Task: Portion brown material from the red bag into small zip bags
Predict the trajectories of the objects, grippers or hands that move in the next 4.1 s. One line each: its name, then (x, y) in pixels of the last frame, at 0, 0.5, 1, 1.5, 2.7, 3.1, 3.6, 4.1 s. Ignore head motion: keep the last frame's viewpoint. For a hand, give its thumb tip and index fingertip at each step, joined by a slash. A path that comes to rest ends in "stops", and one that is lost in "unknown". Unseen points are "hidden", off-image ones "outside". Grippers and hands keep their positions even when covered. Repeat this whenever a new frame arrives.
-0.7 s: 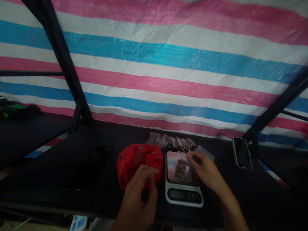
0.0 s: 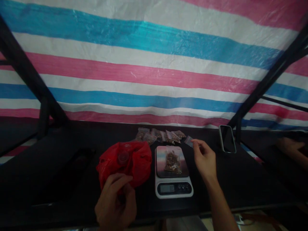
small zip bag of brown material: (172, 162) (172, 162) (172, 162) (142, 167) (104, 173) (100, 174) (119, 165) (181, 134)
left hand: (127, 181)/(134, 180) (132, 188)/(138, 188) (143, 177)/(145, 171) (139, 161)/(145, 161) (101, 164)/(117, 162) (99, 163)/(116, 163) (119, 160)/(131, 161) (112, 169)/(111, 156)
right hand: (194, 140)/(191, 141) (182, 145)/(180, 144) (178, 145)/(178, 143) (148, 157)/(152, 151) (105, 162)/(115, 150) (103, 161)/(115, 151) (122, 159)/(132, 143) (186, 128)/(196, 128)

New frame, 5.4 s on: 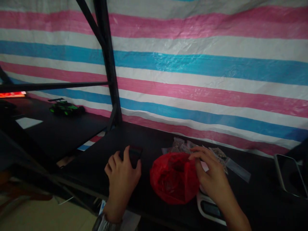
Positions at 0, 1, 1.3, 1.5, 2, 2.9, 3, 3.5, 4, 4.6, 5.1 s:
red plastic bag: (175, 178) (175, 178) (175, 178) (175, 178) (175, 178) (175, 178) (175, 178) (175, 178) (183, 177) (178, 182) (170, 179)
left hand: (136, 158)/(129, 148) (135, 159)/(128, 145) (127, 159)/(127, 153) (115, 167)/(124, 166) (98, 154)/(105, 149) (110, 156)/(119, 154) (111, 160)/(120, 161) (123, 154)/(130, 148) (173, 168)/(182, 158) (155, 164)/(163, 159) (153, 169)/(163, 160)
right hand: (197, 159)/(189, 161) (202, 158)/(194, 156) (200, 157)/(192, 156) (200, 157)/(192, 156) (204, 157)/(196, 156) (208, 157)/(201, 156) (210, 157)/(202, 156) (211, 157)/(203, 157) (191, 160)/(187, 157) (196, 164)/(185, 162) (164, 172)/(160, 164)

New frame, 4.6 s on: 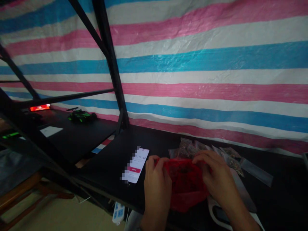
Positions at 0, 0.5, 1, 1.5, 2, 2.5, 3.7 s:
red plastic bag: (185, 184) (178, 181) (176, 181) (179, 187) (180, 189) (177, 186) (177, 186)
small zip bag of brown material: (232, 162) (232, 162) (232, 162) (232, 162) (229, 159) (232, 157) (212, 154)
left hand: (161, 165)/(170, 161) (160, 171)/(169, 162) (160, 166)/(164, 159) (165, 171)/(176, 167) (164, 176)/(171, 168) (214, 219)/(227, 222) (214, 163)/(217, 172)
right hand: (204, 165)/(192, 164) (171, 174)/(166, 165) (210, 155)/(208, 145) (161, 157)/(159, 148) (219, 149)/(224, 155) (221, 145)/(222, 144) (209, 160)/(203, 140)

